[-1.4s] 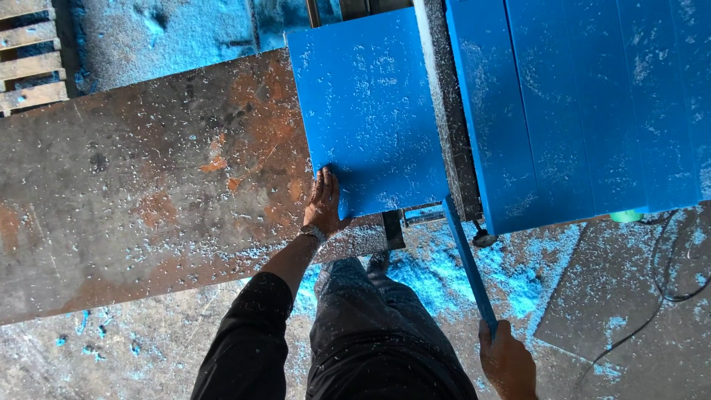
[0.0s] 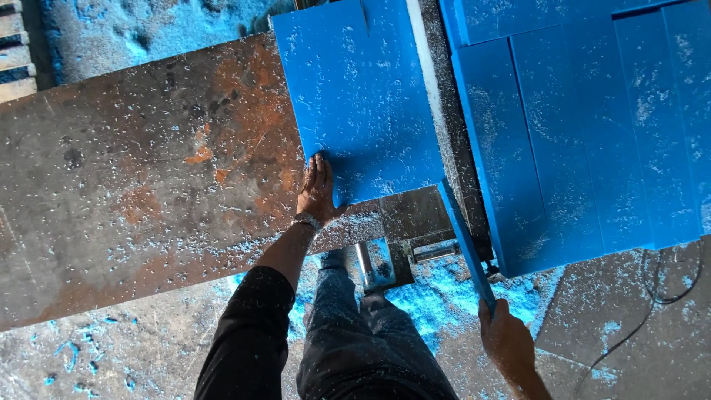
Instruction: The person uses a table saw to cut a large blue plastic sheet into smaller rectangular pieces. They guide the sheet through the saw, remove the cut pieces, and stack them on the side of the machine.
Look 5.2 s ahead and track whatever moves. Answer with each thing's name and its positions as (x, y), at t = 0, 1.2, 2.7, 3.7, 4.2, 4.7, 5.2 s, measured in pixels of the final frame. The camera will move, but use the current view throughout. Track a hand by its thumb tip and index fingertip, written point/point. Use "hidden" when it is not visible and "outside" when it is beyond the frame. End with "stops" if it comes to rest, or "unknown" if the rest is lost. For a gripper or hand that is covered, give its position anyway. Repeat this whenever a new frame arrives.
large blue plastic sheet: (358, 100) (346, 79) (325, 34) outside outside outside outside
narrow blue push stick: (467, 247) (461, 227) (445, 164) (265, 19) outside stops
blue rectangular plastic strip: hidden hidden (375, 29) outside outside outside outside
rusty metal sliding saw table: (144, 181) (132, 173) (117, 141) (114, 71) (128, 49) stops
left hand: (347, 205)/(326, 160) (347, 193)/(317, 146) (330, 154)/(304, 104) (270, 78)/(256, 61) (278, 36)/(250, 11) (279, 33)/(254, 10) (271, 46)/(240, 18)
right hand: (480, 308)/(493, 317) (480, 286)/(494, 295) (461, 230)/(480, 242) (295, 82)/(323, 80) outside outside outside

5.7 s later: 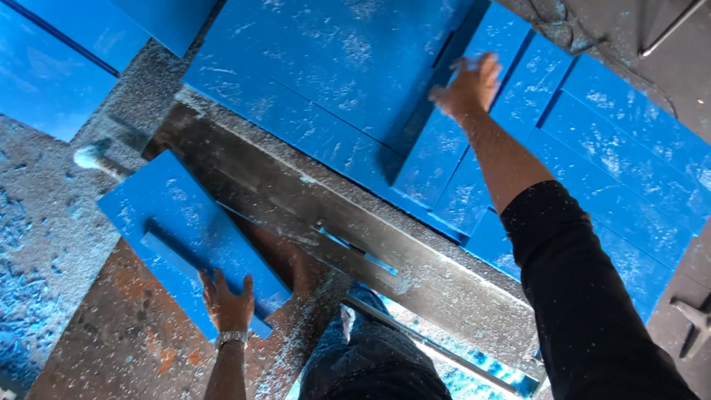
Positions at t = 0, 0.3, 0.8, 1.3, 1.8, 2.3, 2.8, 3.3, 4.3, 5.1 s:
large blue plastic sheet: (193, 244) (188, 247) (198, 238) (202, 235) (224, 238) (241, 261) (248, 292) (264, 329) (294, 337) (303, 357)
narrow blue push stick: (206, 284) (206, 284) (206, 284) (206, 284) (233, 281) (263, 298) (276, 328) (300, 348) (338, 366) (338, 366)
blue rectangular plastic strip: (460, 106) (459, 103) (318, 223) (318, 223) (318, 223) (318, 223) (318, 223) (318, 223) hidden hidden
rusty metal sliding saw table: (150, 356) (150, 356) (150, 356) (150, 356) outside outside outside outside outside outside
left hand: (250, 280)/(217, 270) (250, 284)/(220, 276) (253, 275)/(232, 270) (186, 216)/(174, 205) (155, 185)/(135, 176) (164, 227)/(141, 218) (173, 255)/(153, 247) (191, 318)/(163, 309) (321, 384)/(270, 385) (335, 393)/outside
right hand: (435, 93)/(468, 64) (422, 114)/(436, 89) (420, 109)/(439, 74) (266, 330)/(282, 318) (290, 332)/(310, 311) (316, 341)/(334, 319) (325, 377)/(341, 355) outside/(369, 390) (286, 229)/(301, 206) (459, 382)/(469, 390)

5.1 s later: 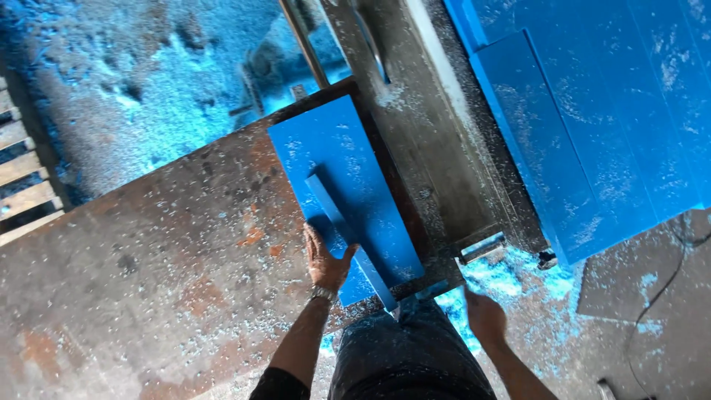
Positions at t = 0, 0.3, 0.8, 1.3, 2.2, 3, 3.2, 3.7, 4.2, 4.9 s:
large blue plastic sheet: (345, 200) (357, 202) (400, 182) (436, 171) (433, 156) (433, 127) (430, 130) (429, 133) (425, 135) (421, 133)
narrow blue push stick: (352, 244) (363, 247) (402, 221) (444, 211) (449, 195) (524, 220) (535, 262) (541, 275) (535, 270) (526, 266)
left hand: (358, 244)/(310, 225) (369, 249)/(320, 224) (412, 234)/(370, 214) (438, 205)/(406, 191) (429, 190)/(406, 176) (448, 239)/(416, 191) (440, 239)/(413, 194) (436, 241)/(410, 194) (435, 240)/(406, 191) (425, 237)/(403, 190)
right hand: (465, 291)/(467, 306) (386, 289)/(398, 264) (430, 273)/(441, 251) (468, 260)/(486, 243) (468, 245)/(488, 233) (554, 285)/(549, 272) (583, 324)/(584, 323) (588, 338)/(593, 336) (581, 332)/(587, 334) (565, 330)/(571, 328)

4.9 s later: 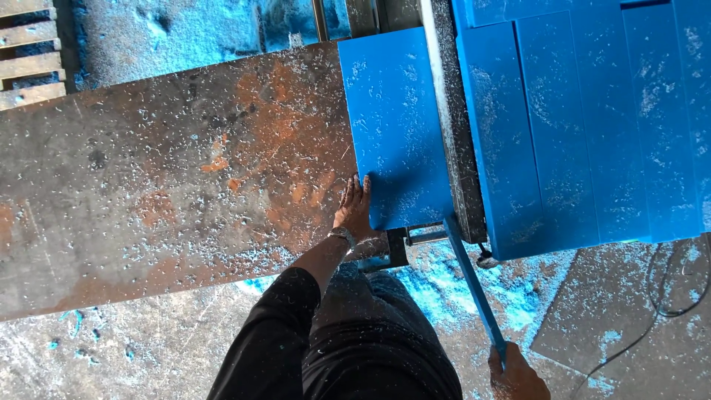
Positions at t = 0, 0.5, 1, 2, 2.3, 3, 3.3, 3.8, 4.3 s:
large blue plastic sheet: (396, 129) (393, 128) (390, 121) (386, 107) (383, 103) (378, 91) (371, 82) (367, 67) (350, 41)
narrow blue push stick: (475, 289) (473, 286) (475, 280) (471, 267) (468, 262) (465, 251) (463, 245) (467, 230) (454, 204)
rusty metal sliding saw table: (156, 181) (156, 181) (153, 180) (144, 173) (140, 173) (136, 163) (128, 163) (130, 158) (123, 137)
left hand: (379, 232)/(366, 179) (381, 228)/(363, 176) (384, 223)/(362, 171) (379, 216)/(358, 160) (376, 214)/(355, 156) (371, 204)/(352, 143) (370, 197)/(351, 139) (369, 186)/(349, 129) (360, 163)/(339, 104)
right hand: (492, 357)/(498, 356) (484, 355)/(492, 352) (488, 354)/(490, 352) (486, 332)/(494, 334) (485, 329)/(495, 330) (477, 319)/(489, 322) (481, 315)/(492, 317) (483, 295)/(495, 297) (471, 263)/(481, 270)

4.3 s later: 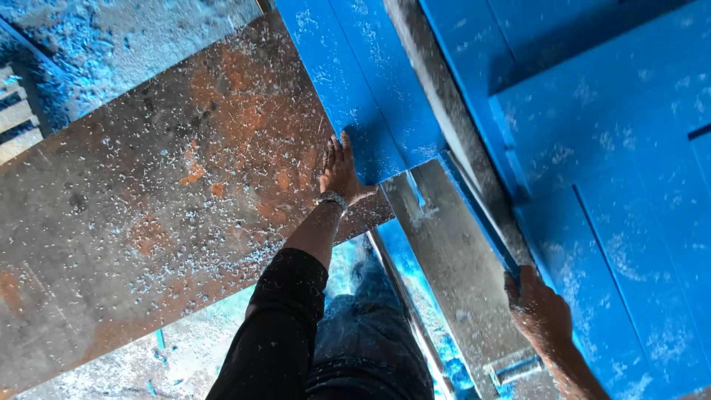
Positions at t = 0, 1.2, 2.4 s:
large blue plastic sheet: (350, 72) outside outside
narrow blue push stick: (481, 217) (317, 61) (265, 40)
blue rectangular plastic strip: (381, 69) outside outside
rusty metal sliding saw table: (144, 208) (137, 63) (185, 12)
left hand: (376, 186)/(347, 133) (286, 38)/(259, 2) (283, 45)/(245, 11)
right hand: (510, 278)/(522, 283) (317, 88)/(332, 83) outside

